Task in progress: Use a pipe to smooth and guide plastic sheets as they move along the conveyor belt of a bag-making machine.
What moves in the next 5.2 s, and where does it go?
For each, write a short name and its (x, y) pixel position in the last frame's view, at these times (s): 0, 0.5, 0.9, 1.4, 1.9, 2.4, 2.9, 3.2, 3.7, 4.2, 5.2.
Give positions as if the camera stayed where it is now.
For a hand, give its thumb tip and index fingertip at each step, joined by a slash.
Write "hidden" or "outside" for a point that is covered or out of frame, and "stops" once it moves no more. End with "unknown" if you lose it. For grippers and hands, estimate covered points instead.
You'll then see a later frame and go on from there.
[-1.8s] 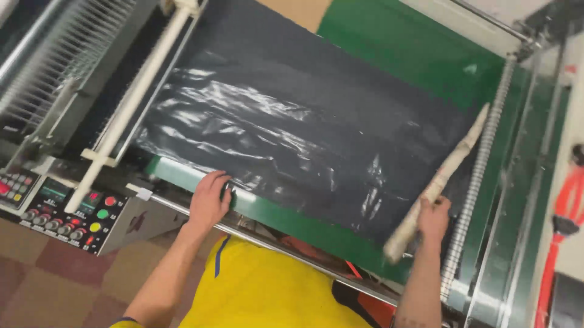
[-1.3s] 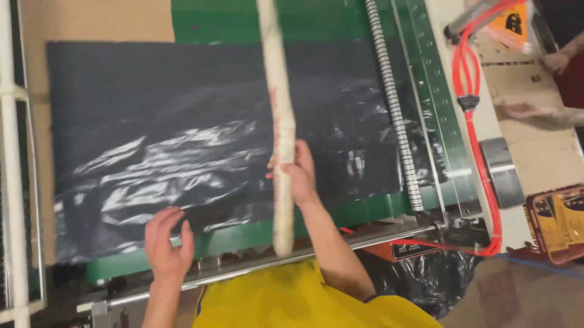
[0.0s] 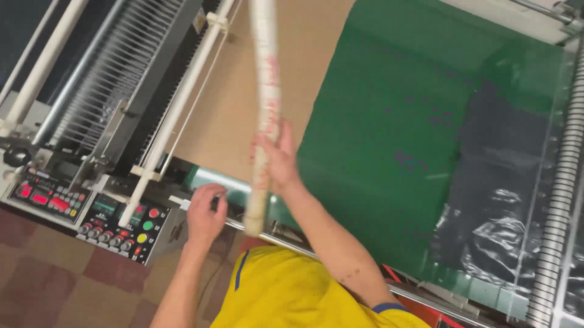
long white wrapped pipe with red markings: (269, 96) (309, 92) (517, 169) (494, 129) (294, 107) (288, 99) (282, 107) (386, 209) (505, 181) (366, 115) (516, 176)
left hand: (223, 194)/(226, 192) (256, 204)/(259, 201) (374, 230)/(385, 219) (391, 254)/(403, 241) (231, 205)/(229, 193) (259, 191)/(261, 185) (255, 185)/(257, 181) (296, 199)/(300, 195) (352, 226)/(359, 210) (286, 199)/(290, 191) (356, 231)/(364, 215)
right hand: (259, 136)/(269, 120) (309, 133)/(318, 126) (489, 184)/(501, 186) (458, 194)/(477, 187) (291, 160)/(298, 144) (278, 134)/(283, 128) (283, 147)/(284, 137) (414, 170)/(410, 166) (480, 202)/(494, 204) (343, 152)/(347, 144) (491, 203)/(501, 208)

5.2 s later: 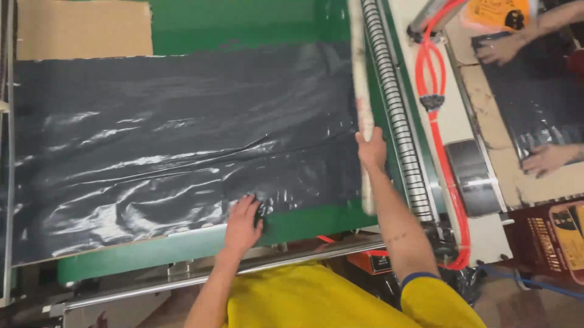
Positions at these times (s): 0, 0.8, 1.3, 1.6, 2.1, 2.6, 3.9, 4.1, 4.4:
long white wrapped pipe with red markings: (362, 100) (145, 134) (220, 119) (368, 104) (325, 102) (253, 117) (301, 124) (199, 136) (73, 179)
left hand: (259, 222)/(258, 205) (165, 248)/(162, 238) (162, 247)/(161, 241) (237, 219)/(238, 207) (261, 224)/(268, 210) (141, 268)/(144, 258) (233, 232)/(234, 218) (190, 239)/(191, 227) (127, 256)/(125, 249)
right hand: (358, 132)/(369, 131) (155, 178)/(158, 167) (228, 151)/(240, 145) (357, 135)/(372, 132) (337, 159)/(350, 152) (260, 162)/(270, 154) (299, 167)/(308, 158) (205, 185)/(211, 172) (92, 214)/(102, 201)

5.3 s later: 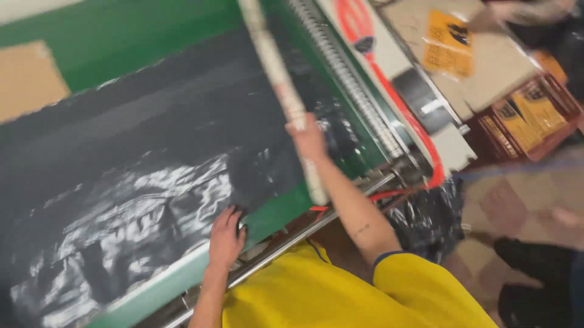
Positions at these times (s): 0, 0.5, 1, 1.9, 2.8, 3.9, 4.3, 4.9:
long white wrapped pipe with red markings: (284, 89) (98, 179) (128, 169) (233, 112) (234, 104) outside (113, 174) (314, 74)
left hand: (242, 229)/(240, 212) (154, 269)/(150, 262) (163, 296)/(159, 290) (237, 244)/(231, 224) (195, 270)/(192, 263) (172, 289)/(160, 280) (178, 288)/(167, 283) (226, 239)/(215, 226)
right hand: (290, 126)/(300, 121) (131, 229)/(136, 213) (166, 198)/(174, 185) (250, 149)/(256, 139) (243, 136)/(253, 126) (74, 254)/(73, 244) (151, 200)/(154, 192) (319, 100)/(327, 93)

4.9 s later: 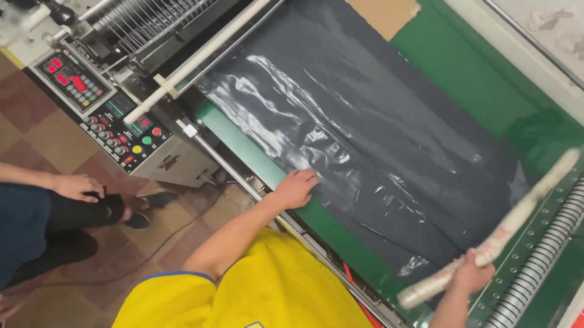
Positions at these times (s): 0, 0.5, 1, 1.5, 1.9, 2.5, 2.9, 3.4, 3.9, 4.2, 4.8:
long white wrapped pipe with red markings: (500, 237) (386, 108) (313, 77) (507, 246) (452, 207) (359, 92) (346, 97) (438, 191) (399, 171) (383, 148) (310, 69)
left hand: (309, 196)/(317, 183) (280, 183)/(287, 172) (256, 163)/(261, 155) (304, 190)/(312, 184) (315, 212)/(332, 202) (279, 169)/(288, 162) (268, 167)/(274, 160) (296, 201)/(302, 199) (265, 184)/(271, 180) (243, 170)/(249, 167) (242, 167)/(247, 161)
right hand: (472, 250)/(482, 257) (355, 141)/(366, 139) (299, 110)/(308, 109) (475, 250)/(482, 259) (422, 222)/(433, 228) (328, 122)/(339, 118) (325, 143)/(339, 136) (412, 210)/(421, 214) (370, 193)/(382, 198) (359, 169)/(369, 171) (298, 99)/(305, 94)

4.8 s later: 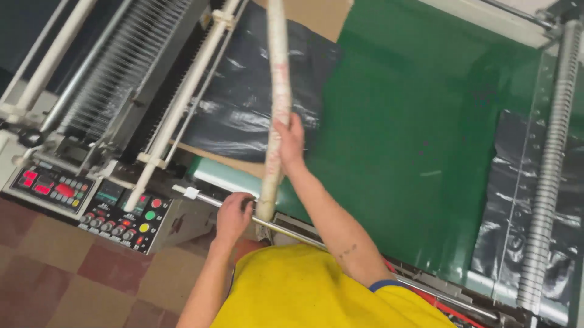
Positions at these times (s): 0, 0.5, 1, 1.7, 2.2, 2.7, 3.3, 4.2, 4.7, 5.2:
long white wrapped pipe with red markings: (280, 91) (476, 168) (461, 143) (298, 88) (277, 93) (329, 100) (500, 164) (522, 192) (341, 92) (493, 158)
left hand: (251, 204)/(252, 197) (326, 209)/(329, 202) (355, 218)/(366, 207) (245, 185)/(246, 177) (247, 191)/(250, 184) (289, 184)/(294, 180) (383, 209)/(400, 196) (428, 256)/(443, 249) (297, 228)/(303, 221) (332, 219)/(344, 202)
right hand: (279, 123)/(284, 115) (454, 193)/(462, 195) (432, 187)/(440, 187) (292, 127)/(295, 117) (271, 121)/(277, 113) (319, 132)/(325, 127) (475, 194)/(484, 197) (447, 246)/(470, 243) (338, 138)/(352, 125) (470, 176)/(488, 178)

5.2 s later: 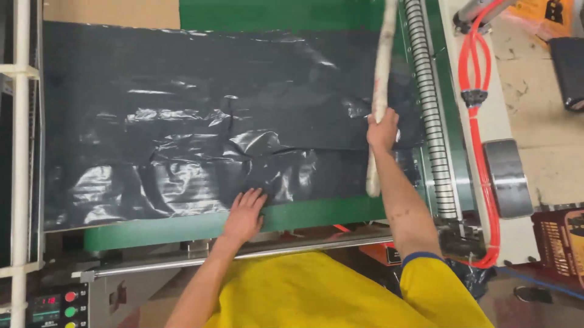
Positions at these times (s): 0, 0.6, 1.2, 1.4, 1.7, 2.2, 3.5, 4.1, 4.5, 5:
long white wrapped pipe with red markings: (381, 91) (130, 131) (372, 113) (402, 117) (365, 111) (178, 122) (246, 111) (175, 195) (117, 223) outside
left hand: (260, 219)/(264, 197) (224, 232)/(222, 222) (219, 219)/(221, 209) (250, 200)/(253, 186) (286, 202)/(296, 180) (267, 228)/(272, 214) (280, 149)/(277, 130) (213, 187)/(189, 178) (215, 235)/(197, 221) outside/(270, 313)
right hand: (369, 117)/(384, 112) (161, 169)/(164, 146) (370, 148)/(379, 143) (392, 150)/(406, 146) (353, 151)/(370, 143) (183, 169)/(193, 144) (384, 250)/(380, 252) (427, 254)/(435, 252) (404, 266)/(419, 262) (284, 319)/(300, 278)

